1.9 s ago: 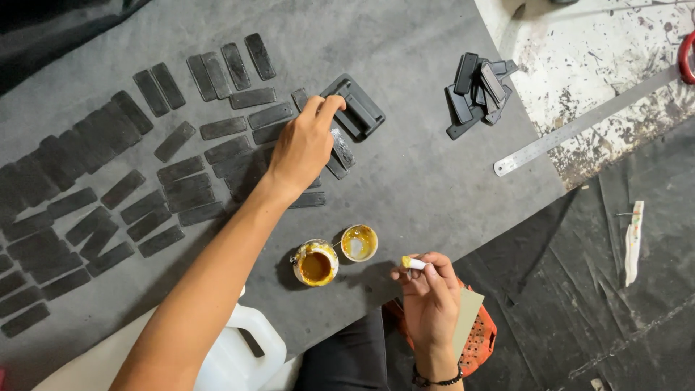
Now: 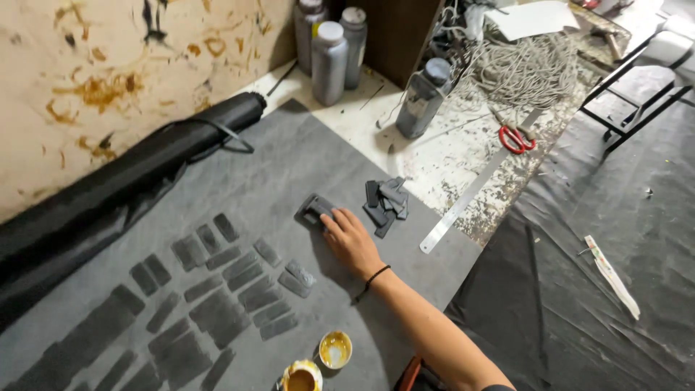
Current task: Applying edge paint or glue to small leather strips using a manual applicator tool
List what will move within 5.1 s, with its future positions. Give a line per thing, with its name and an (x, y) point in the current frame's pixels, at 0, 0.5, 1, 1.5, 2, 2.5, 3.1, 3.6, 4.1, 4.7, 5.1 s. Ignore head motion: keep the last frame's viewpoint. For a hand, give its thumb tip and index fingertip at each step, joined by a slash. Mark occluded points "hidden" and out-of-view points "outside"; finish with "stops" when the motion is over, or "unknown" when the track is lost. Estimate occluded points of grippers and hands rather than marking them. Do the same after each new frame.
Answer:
white glue applicator stick: hidden hidden outside outside outside outside outside outside (321, 384) (310, 380) (306, 385)
black rectangular plastic holder: (317, 212) (347, 162) (352, 171) stops
right hand: (327, 230)/(323, 215) (352, 177)/(355, 156) outside outside outside outside outside outside (331, 383)/(329, 376) (306, 379)/(313, 377) (308, 383)/(314, 378)

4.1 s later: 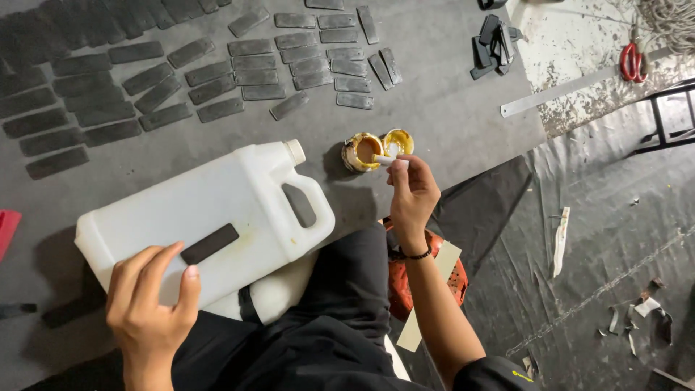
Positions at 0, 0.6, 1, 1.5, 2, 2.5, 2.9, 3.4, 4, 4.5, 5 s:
white glue applicator stick: (388, 161) (381, 153) (388, 148) (381, 174) (461, 157) (385, 170) (344, 193) (211, 252) (207, 255) (223, 242) (191, 254)
black leather strip: (210, 244) (211, 245) (210, 245) (210, 244) (210, 243) (210, 245) (206, 249) (200, 248) stops
left hand: (185, 263)/(178, 247) (187, 260)/(183, 248) (183, 259)/(181, 248) (197, 256)/(184, 245) (186, 258)/(183, 248) (192, 258)/(183, 251) (195, 268)/(175, 260) (191, 267)/(172, 264) (187, 268)/(169, 266) stops
right hand: (400, 162)/(396, 159) (378, 150)/(384, 151) (392, 146)/(396, 146) (393, 166)/(389, 168) (469, 171)/(469, 156) (399, 170)/(390, 176) (366, 198)/(358, 191) (224, 254)/(218, 247) (221, 259)/(211, 258) (237, 247)/(227, 248) (211, 256)/(198, 258)

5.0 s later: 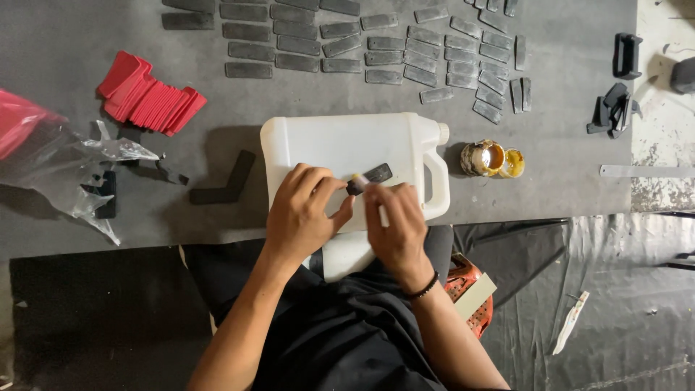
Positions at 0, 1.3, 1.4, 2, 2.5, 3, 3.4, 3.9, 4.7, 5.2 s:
white glue applicator stick: (363, 182) (384, 177) (393, 172) (398, 179) (385, 187) (363, 196) (384, 182) (377, 183) (382, 170) (432, 199)
right hand: (375, 190)/(370, 187) (396, 180)/(392, 178) (402, 175)/(399, 173) (406, 184)/(403, 182) (400, 196)/(395, 194) (378, 201)/(372, 201) (390, 189)/(385, 189) (385, 192)/(380, 191) (396, 177)/(390, 176) (450, 206)/(445, 205)

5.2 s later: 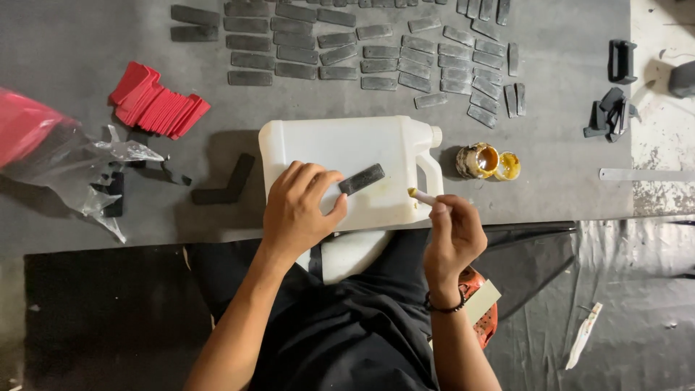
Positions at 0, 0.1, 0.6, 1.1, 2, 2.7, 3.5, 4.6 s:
white glue applicator stick: (424, 197) (425, 200) (395, 201) (370, 215) (432, 179) (500, 196) (502, 158) (509, 171)
black leather strip: (362, 179) (361, 180) (345, 185) (344, 182) (360, 178) stops
left hand: (343, 191)/(339, 184) (344, 192)/(340, 187) (357, 203)/(338, 203) (324, 182)/(334, 149) (330, 183)/(337, 172) (334, 184)/(336, 178) stops
right hand: (441, 203)/(437, 202) (444, 208)/(442, 202) (412, 207)/(408, 201) (386, 218)/(379, 212) (447, 190)/(443, 180) (506, 204)/(509, 197) (504, 164)/(506, 156) (512, 181)/(515, 175)

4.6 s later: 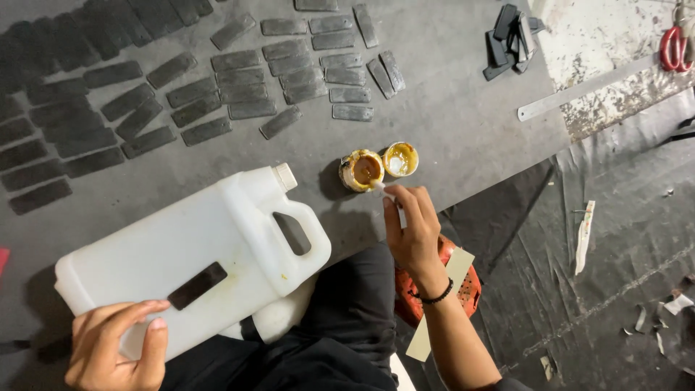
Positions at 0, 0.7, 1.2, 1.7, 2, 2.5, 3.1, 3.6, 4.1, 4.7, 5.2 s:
white glue applicator stick: (381, 187) (455, 202) (268, 273) (195, 303) (210, 290) (195, 296) (188, 290) (189, 294) (196, 286) (188, 297) (200, 299)
black leather strip: (197, 286) (199, 287) (185, 301) (179, 298) (177, 298) (181, 295) stops
left hand: (153, 308)/(157, 307) (156, 317)/(161, 309) (158, 323)/(152, 317) (170, 312)/(145, 302) stops
right hand: (390, 197)/(389, 190) (462, 222)/(471, 210) (289, 271)/(286, 260) (210, 306)/(201, 304) (225, 297)/(222, 293) (207, 304)/(197, 303) (205, 292)/(190, 291) (198, 299)/(189, 294) (203, 294)/(198, 286) (193, 300)/(189, 297) (212, 309)/(204, 306)

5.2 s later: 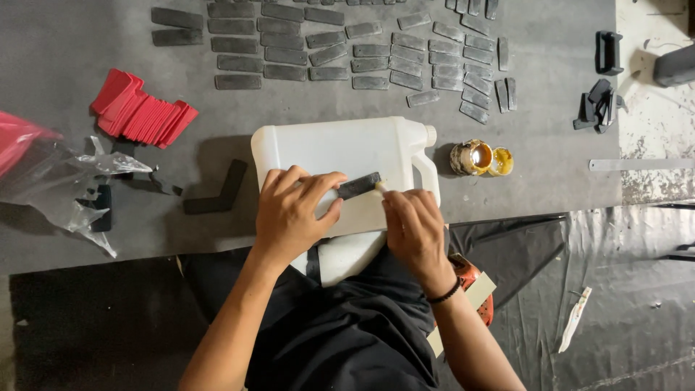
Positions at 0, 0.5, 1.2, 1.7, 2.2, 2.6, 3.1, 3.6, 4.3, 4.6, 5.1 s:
white glue applicator stick: (383, 189) (382, 175) (385, 175) (391, 188) (382, 174) (390, 189) (396, 205) (424, 183) (440, 190) (462, 196) (520, 192)
black leather strip: (358, 186) (359, 186) (359, 185) (360, 185) (360, 186) (359, 187) (360, 187) (366, 186) (380, 184) (418, 172) (504, 119)
left hand: (338, 197)/(343, 178) (337, 197)/(343, 178) (337, 196)/(343, 178) (337, 196)/(343, 179) (337, 197)/(343, 179) (337, 196)/(343, 179) (332, 199)/(345, 180) (336, 202)/(347, 178) (356, 193)/(350, 172) (395, 184)/(389, 161) (485, 113)/(486, 90)
right hand: (389, 200)/(385, 195) (389, 184)/(384, 182) (395, 182)/(390, 179) (397, 189)/(393, 187) (390, 179)/(386, 177) (398, 194)/(394, 191) (409, 211)/(405, 208) (441, 196)/(436, 186) (456, 202)/(451, 191) (477, 207)/(472, 197) (530, 202)/(527, 194)

